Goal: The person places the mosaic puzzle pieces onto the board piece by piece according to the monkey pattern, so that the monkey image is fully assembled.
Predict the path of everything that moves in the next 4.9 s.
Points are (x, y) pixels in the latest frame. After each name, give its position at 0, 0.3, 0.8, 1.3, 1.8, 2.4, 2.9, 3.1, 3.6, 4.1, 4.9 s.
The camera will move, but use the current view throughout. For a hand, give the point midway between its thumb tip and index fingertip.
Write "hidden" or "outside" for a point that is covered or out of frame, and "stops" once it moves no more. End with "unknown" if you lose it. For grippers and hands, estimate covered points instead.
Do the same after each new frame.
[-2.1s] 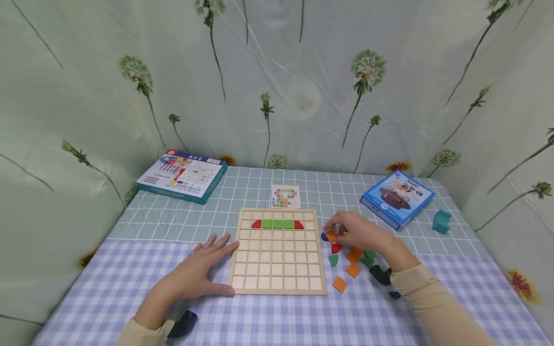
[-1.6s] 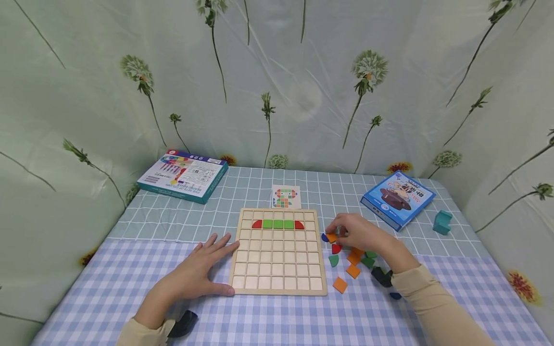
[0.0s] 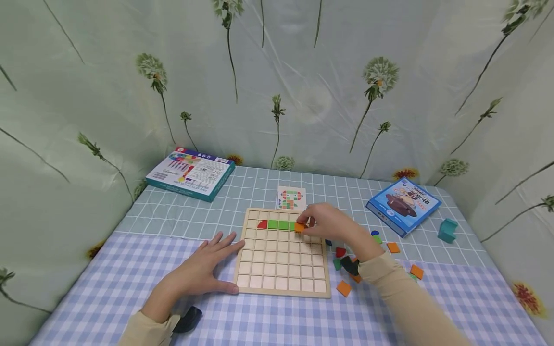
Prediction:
orange square tile: (299, 228) (281, 227) (265, 233) (261, 234) stops
right hand: (297, 231) (278, 232) (262, 234) (258, 235) (257, 237) (258, 237) (264, 239) (268, 239) (295, 234) (330, 247) (337, 256)

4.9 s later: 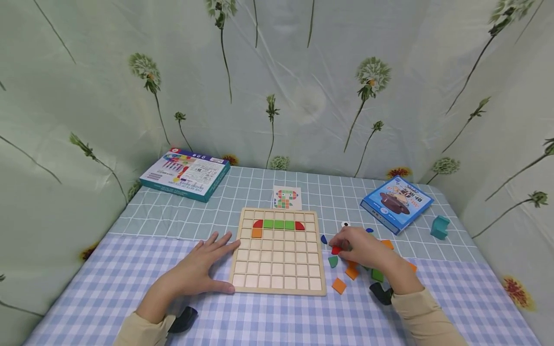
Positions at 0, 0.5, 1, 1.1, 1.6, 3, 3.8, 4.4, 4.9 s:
red quarter-circle tile: (335, 250) (335, 249) (324, 242) (318, 240) (283, 236) (256, 242) stops
right hand: (332, 254) (333, 254) (321, 245) (315, 244) (282, 241) (254, 246) (252, 247) (280, 233) (316, 245)

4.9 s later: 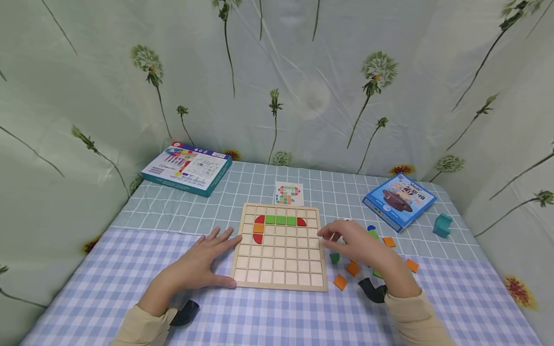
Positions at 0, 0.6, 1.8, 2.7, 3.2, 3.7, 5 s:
lime green square tile: (377, 273) (377, 273) (377, 273) (377, 273) (379, 270) (368, 264) (273, 240)
right hand: (318, 242) (364, 250) (379, 267) (374, 264) (376, 273) (364, 270) (271, 243)

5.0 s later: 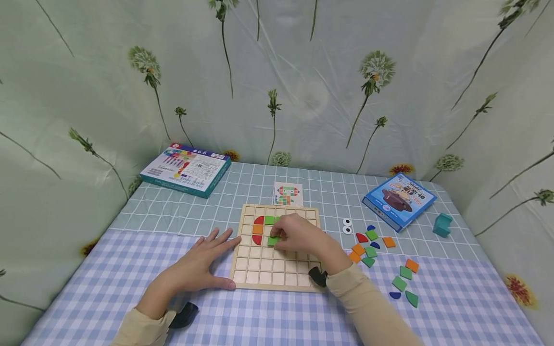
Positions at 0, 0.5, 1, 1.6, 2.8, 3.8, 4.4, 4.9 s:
emerald green square tile: (371, 252) (371, 252) (371, 252) (371, 252) (371, 252) (371, 252) (372, 251) (361, 245)
right hand: (270, 244) (266, 245) (260, 245) (256, 242) (354, 249) (371, 257) (372, 257) (359, 250)

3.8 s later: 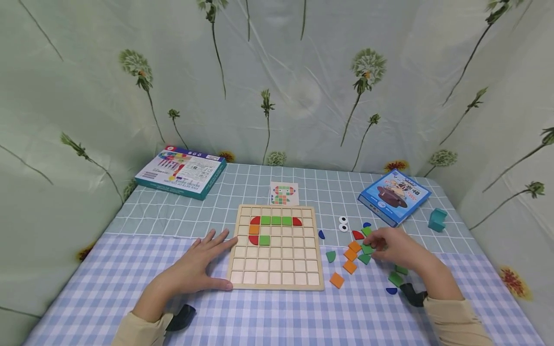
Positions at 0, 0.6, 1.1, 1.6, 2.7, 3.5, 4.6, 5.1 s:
emerald green square tile: (368, 249) (368, 248) (356, 242) (324, 235) (288, 241) stops
right hand: (367, 254) (368, 254) (355, 247) (322, 240) (285, 245) (297, 238) (354, 242) (350, 241)

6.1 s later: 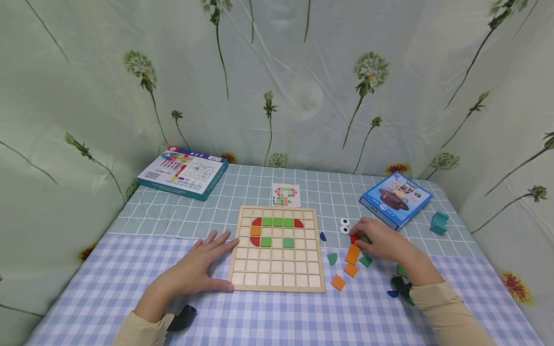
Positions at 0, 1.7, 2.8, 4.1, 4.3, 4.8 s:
red quarter-circle tile: (354, 238) (300, 243) stops
orange square tile: (386, 241) (386, 241) hidden (388, 243) (387, 241) (369, 233)
right hand: (350, 243) (295, 246) (326, 238) (386, 246) (382, 244) (365, 236)

